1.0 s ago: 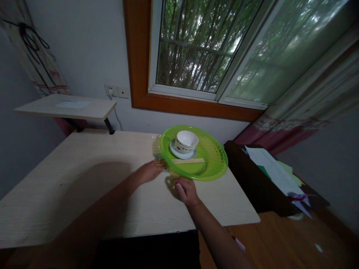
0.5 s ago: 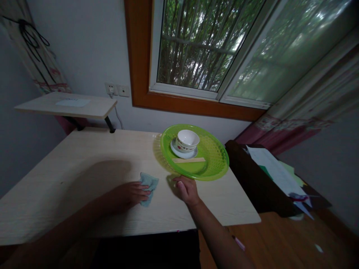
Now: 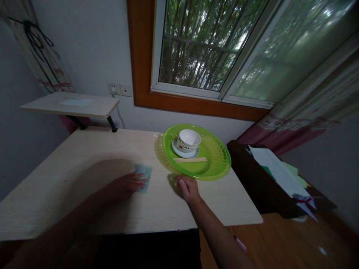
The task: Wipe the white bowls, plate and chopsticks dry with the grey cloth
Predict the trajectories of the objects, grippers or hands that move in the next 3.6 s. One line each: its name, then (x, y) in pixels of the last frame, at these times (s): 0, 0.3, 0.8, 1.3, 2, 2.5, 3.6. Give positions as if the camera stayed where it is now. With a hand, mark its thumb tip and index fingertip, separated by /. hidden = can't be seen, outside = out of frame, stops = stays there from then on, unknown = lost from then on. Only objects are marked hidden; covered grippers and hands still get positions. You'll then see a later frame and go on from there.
grey cloth: (142, 178) (164, 180) (144, 160) (159, 180) (131, 172) (155, 178) (162, 173)
left hand: (136, 190)/(146, 188) (160, 192)/(169, 191) (146, 171)/(151, 166) (158, 195)/(166, 188) (129, 185)/(139, 178) (153, 190)/(162, 185) (158, 181)/(167, 178)

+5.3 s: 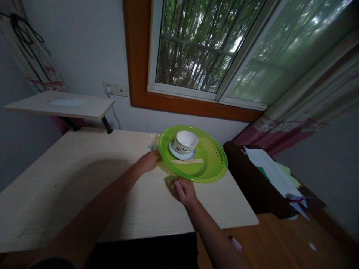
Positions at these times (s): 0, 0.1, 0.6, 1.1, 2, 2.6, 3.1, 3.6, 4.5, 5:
grey cloth: hidden (159, 157) (158, 177) (152, 170) (146, 167) (160, 180) (148, 164) (164, 178) (167, 177) (130, 169)
right hand: (176, 183)/(171, 185) (176, 183)/(170, 184) (170, 188)/(164, 184) (150, 186)/(150, 174) (144, 181)/(143, 172) (157, 199)/(156, 186) (145, 178)/(145, 169) (166, 195)/(164, 184) (178, 193)/(172, 190) (178, 192)/(171, 190)

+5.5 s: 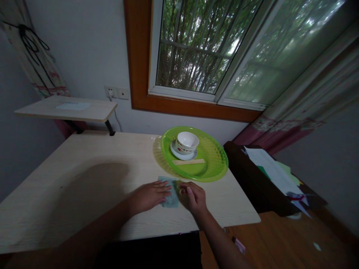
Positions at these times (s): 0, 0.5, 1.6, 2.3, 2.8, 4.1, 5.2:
grey cloth: (169, 191) (157, 175) (139, 146) (151, 180) (161, 182) (144, 176) (140, 169)
left hand: (164, 200)/(172, 194) (154, 182)/(159, 178) (140, 150)/(142, 149) (146, 187)/(153, 183) (151, 180)/(157, 173) (138, 171)/(140, 171) (133, 164)/(135, 159)
right hand: (188, 188)/(180, 187) (186, 188)/(179, 186) (182, 188)/(177, 186) (180, 189)/(175, 188) (173, 193)/(168, 185) (151, 182)/(149, 166) (145, 153)/(146, 154)

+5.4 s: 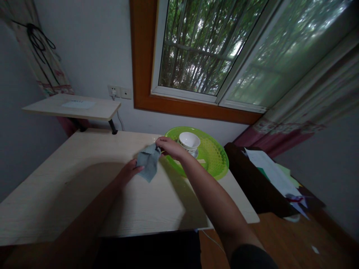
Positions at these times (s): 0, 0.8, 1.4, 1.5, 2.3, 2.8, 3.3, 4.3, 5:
grey cloth: (148, 161) (159, 153) (166, 150) (168, 151) (172, 154) (172, 154) (172, 154) (172, 154) (172, 151)
green plastic basket: (196, 155) (196, 155) (196, 155) (198, 154) (205, 158) stops
left hand: (146, 167)/(145, 164) (151, 148)/(147, 145) (168, 151)/(166, 144) (170, 152)/(168, 144) (160, 154)/(161, 148) (137, 191)/(143, 171) (143, 194)/(148, 173) (143, 187)/(148, 171) (168, 162)/(180, 157)
right hand: (156, 146)/(156, 146) (180, 145)/(180, 142) (169, 153)/(168, 151) (171, 154)/(170, 152) (181, 153)/(178, 152) (151, 198)/(149, 175) (150, 195)/(150, 173) (152, 192)/(149, 176) (192, 156)/(188, 154)

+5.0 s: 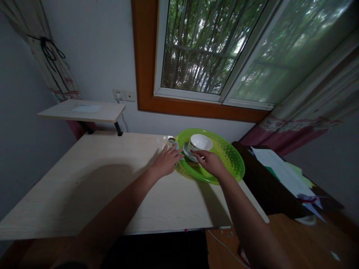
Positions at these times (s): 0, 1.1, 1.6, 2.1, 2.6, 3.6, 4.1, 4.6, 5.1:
grey cloth: (176, 151) (143, 155) (144, 154) (139, 152) (141, 151) (145, 146) stops
green plastic basket: (210, 156) (175, 164) (175, 164) (167, 165) stops
white bowl: (201, 143) (201, 143) (201, 143) (169, 146) (168, 145) (168, 175) stops
white bowl: hidden (172, 155) (172, 155) (172, 155) (172, 155) (172, 149) (170, 146) (166, 138) (157, 141)
left hand: (173, 162)/(184, 156) (135, 164)/(145, 160) (143, 152)/(140, 148) (136, 150)/(134, 144) (149, 141)/(151, 137) (161, 150)/(160, 144) (161, 146)/(161, 142) (156, 139)/(157, 133) (149, 137)/(151, 135)
right hand: (196, 155)/(192, 153) (192, 147)/(189, 145) (191, 148)/(188, 146) (178, 149)/(177, 145) (179, 146)/(177, 140) (174, 164)/(170, 162) (173, 166)/(171, 163) (171, 164)/(174, 164) (176, 151)/(178, 147)

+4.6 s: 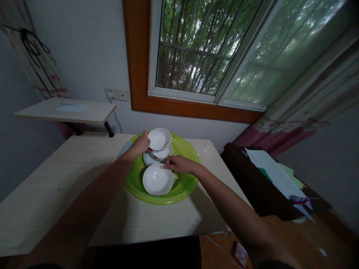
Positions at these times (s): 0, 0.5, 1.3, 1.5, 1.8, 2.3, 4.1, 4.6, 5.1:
grey cloth: (125, 149) (125, 149) (127, 150) (127, 150) (128, 151) (133, 138) (93, 157) stops
green plastic basket: (160, 168) (160, 168) (160, 168) (160, 168) (160, 168) (160, 168) hidden hidden (61, 175)
white bowl: (159, 140) (149, 143) (143, 156) stops
left hand: (149, 141)/(151, 134) (141, 139)/(144, 136) (143, 147)/(146, 147) (140, 138)/(143, 137) (129, 145)/(125, 146) (132, 128)/(130, 130) unknown
right hand: (164, 166)/(168, 167) (170, 152)/(172, 148) (178, 148)/(176, 145) (178, 148)/(176, 145) (184, 147)/(182, 146) (184, 148)/(181, 147) (193, 168)/(190, 167) (193, 170)/(189, 168) (191, 171)/(186, 169)

